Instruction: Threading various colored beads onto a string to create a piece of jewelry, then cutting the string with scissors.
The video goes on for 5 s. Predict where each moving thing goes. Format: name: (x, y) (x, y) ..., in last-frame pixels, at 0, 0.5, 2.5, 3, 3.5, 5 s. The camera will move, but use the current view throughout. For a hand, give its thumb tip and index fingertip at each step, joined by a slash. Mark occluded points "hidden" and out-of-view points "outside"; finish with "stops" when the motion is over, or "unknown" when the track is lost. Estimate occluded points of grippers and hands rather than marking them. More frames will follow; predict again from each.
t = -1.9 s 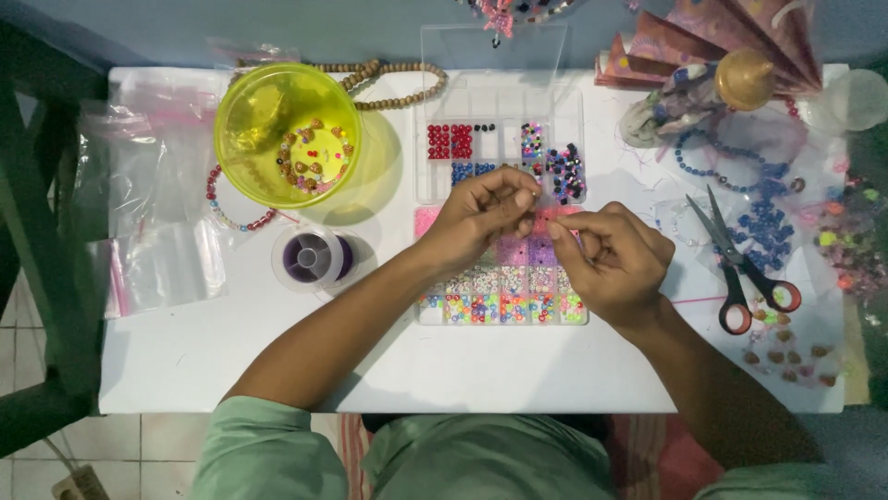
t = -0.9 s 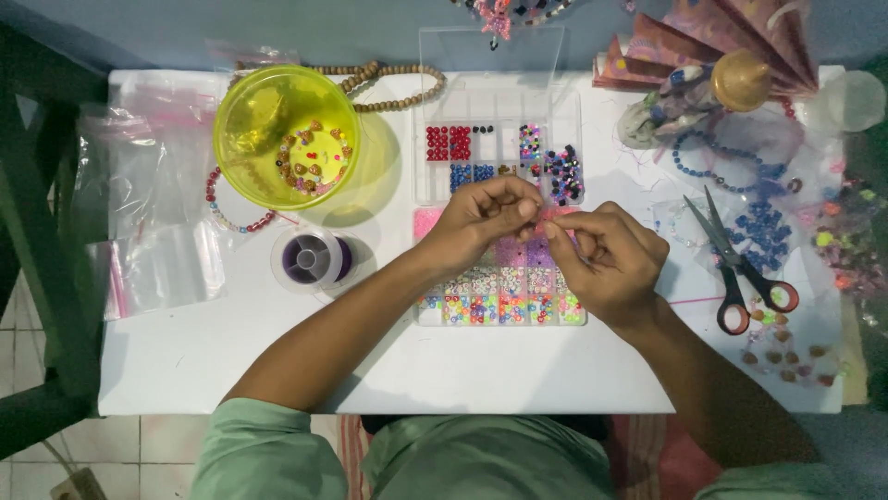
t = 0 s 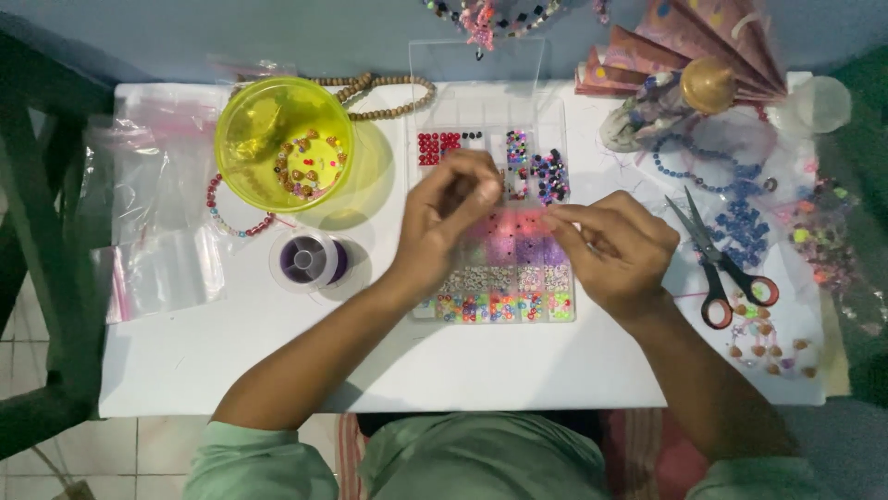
thin beading thread: (524, 204) (551, 201) (407, 194) (409, 198) (564, 226) (570, 235)
left hand: (484, 183)/(489, 176) outside/(19, 226) unknown
right hand: (551, 211)/(552, 203) (656, 201)/(667, 198) (649, 216)/(657, 217) (650, 228)/(660, 224) (630, 235)/(627, 234) (580, 242)/(570, 237)

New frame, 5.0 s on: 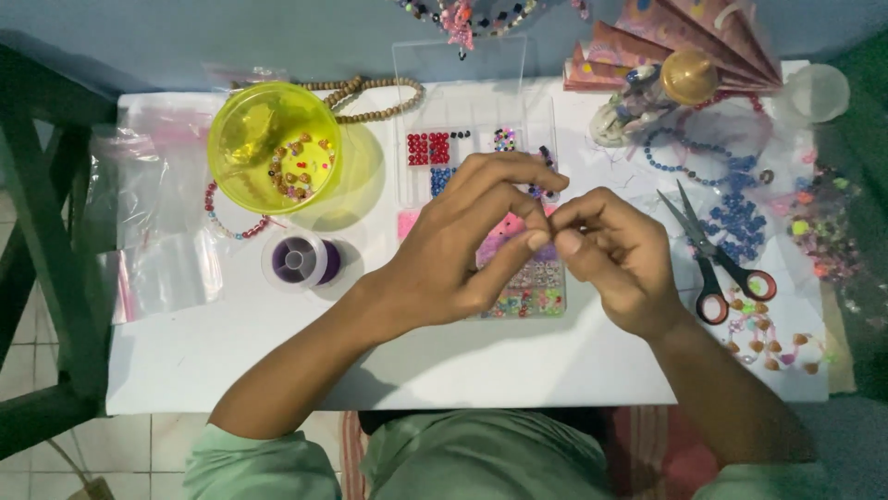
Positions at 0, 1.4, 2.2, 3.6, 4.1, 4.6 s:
thin beading thread: (551, 231) (600, 168) (593, 169) (579, 179) (539, 211) (532, 217)
left hand: (541, 232)/(544, 228) (492, 174)/(493, 165) (490, 181)/(495, 170) (527, 195)/(526, 189) (512, 204)/(500, 191) (515, 208)/(502, 197)
right hand: (564, 238)/(556, 232) (616, 174)/(613, 171) (606, 174)/(605, 172) (593, 185)/(589, 182) (541, 214)/(545, 211) (537, 220)/(537, 214)

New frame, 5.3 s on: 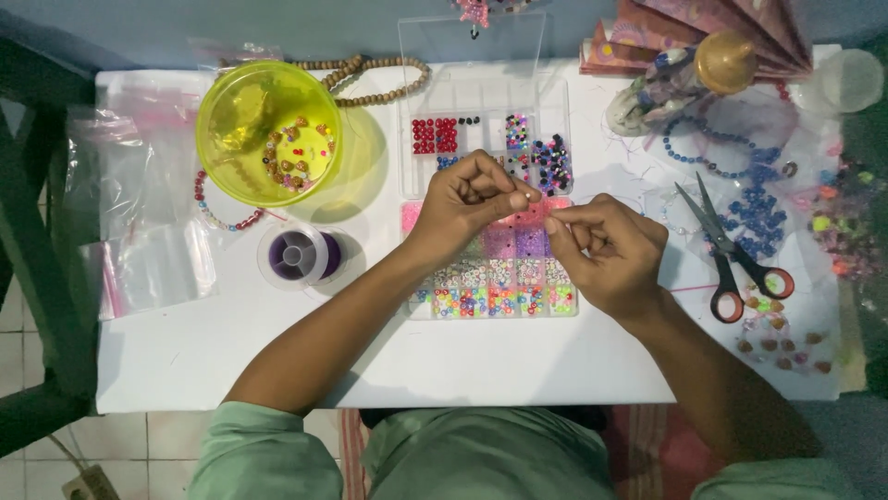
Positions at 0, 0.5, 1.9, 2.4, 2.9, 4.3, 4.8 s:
thin beading thread: (545, 211) (545, 211) (533, 212) (390, 172) (574, 226) (361, 218) (378, 214)
small white bead: (533, 197) (533, 197) (547, 224) (669, 167) (581, 226) (627, 247) (617, 222)
small blue bead: hidden hidden hidden hidden hidden (636, 251) (626, 224)
left hand: (525, 200)/(511, 191) (527, 201)/(513, 191) (522, 204)/(523, 203) (5, 100)/(26, 125) (535, 234)/(534, 190) unknown
right hand: (550, 216)/(552, 210) (549, 218)/(554, 213) (548, 218)/(546, 217) (662, 165)/(676, 160) (576, 229)/(590, 217) (620, 242)/(630, 243) (619, 230)/(620, 225)

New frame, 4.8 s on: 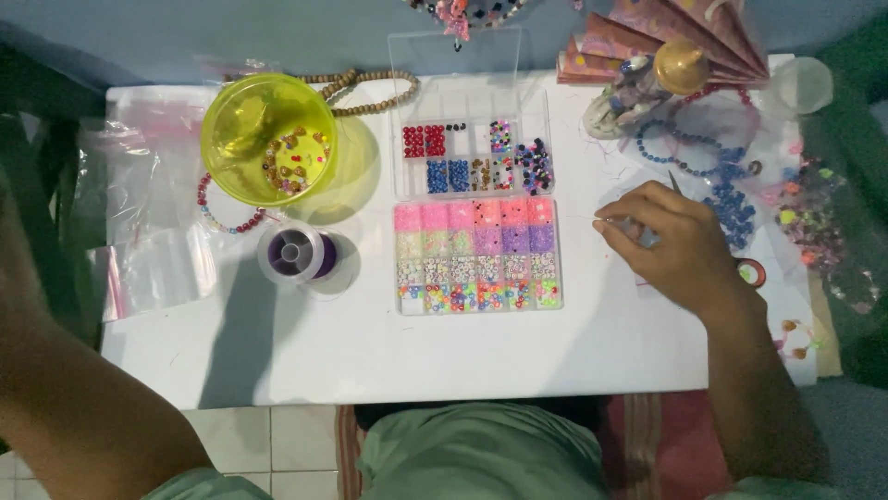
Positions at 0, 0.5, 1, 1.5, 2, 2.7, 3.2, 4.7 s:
thin beading thread: (375, 215) hidden hidden hidden (551, 227) (553, 218) (596, 185) (567, 186)
right hand: (601, 226)/(603, 221) (622, 221)/(624, 205) (576, 367)/(559, 189) (510, 270)/(518, 222) (516, 307)/(494, 215) (567, 225)/(565, 231) (616, 180)/(611, 179) (574, 188)/(575, 182)

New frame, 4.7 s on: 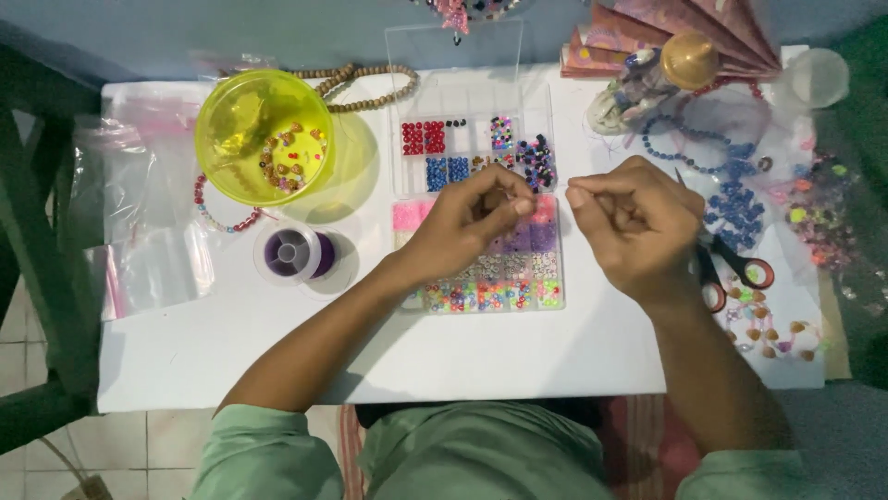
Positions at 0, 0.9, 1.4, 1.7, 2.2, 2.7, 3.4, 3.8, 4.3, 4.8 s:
thin beading thread: (566, 183) (527, 200) (528, 202) (529, 203) (529, 203) (526, 202) (525, 203) (522, 199) (522, 202) (516, 203)
tiny pink bead: (534, 201) (517, 195) (517, 200) (517, 201) (515, 196) (517, 198) (517, 201) (520, 201) (520, 203) hidden
left hand: (524, 208)/(532, 201) (505, 192)/(514, 181) (510, 200)/(518, 174) (510, 201)/(517, 174) (506, 200)/(516, 187) (507, 198)/(515, 175) (511, 199)/(513, 177) (513, 201)/(513, 179) stops
right hand: (573, 185)/(575, 179) (529, 203)/(531, 199) (532, 204)/(533, 199) (531, 207)/(534, 204) (531, 207)/(533, 201) (532, 206)/(531, 198) (529, 206)/(529, 201) (527, 205)/(527, 200) (523, 204)/(524, 200) (517, 203)/(519, 198)

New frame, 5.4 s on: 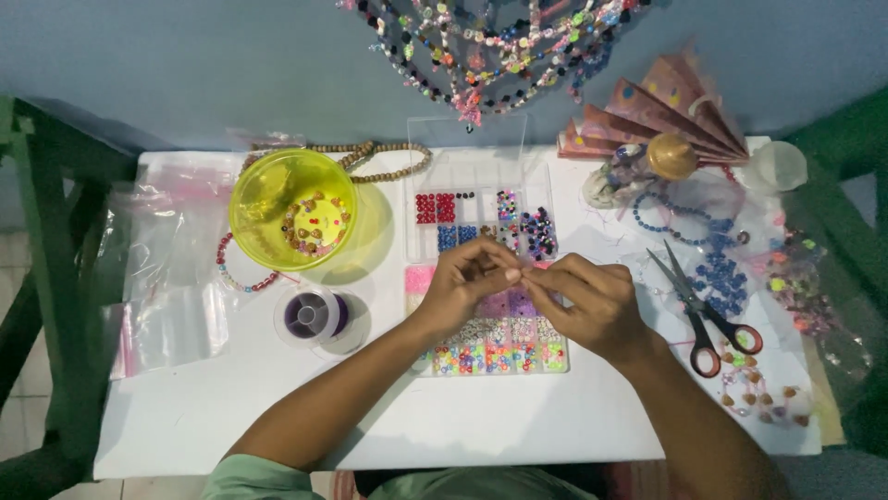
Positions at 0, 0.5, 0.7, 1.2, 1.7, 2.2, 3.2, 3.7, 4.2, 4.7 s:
thin beading thread: (523, 272) (524, 262) (506, 233) (452, 214) (570, 264) (385, 229) (378, 245) (368, 243) (386, 265) (435, 274)
left hand: (521, 272)/(521, 260) (502, 248)/(495, 238) (405, 201)/(385, 183) (277, 187)/(244, 172) (556, 267)/(564, 265) (35, 179)/(51, 190) unknown
right hand: (527, 274)/(523, 274) (534, 269)/(529, 271) (571, 250)/(571, 247) (604, 233)/(610, 233) (582, 257)/(580, 258) (625, 247)/(628, 250) (635, 275)/(638, 287) (623, 273)/(623, 276) (637, 280)/(634, 278) (669, 271)/(672, 247)

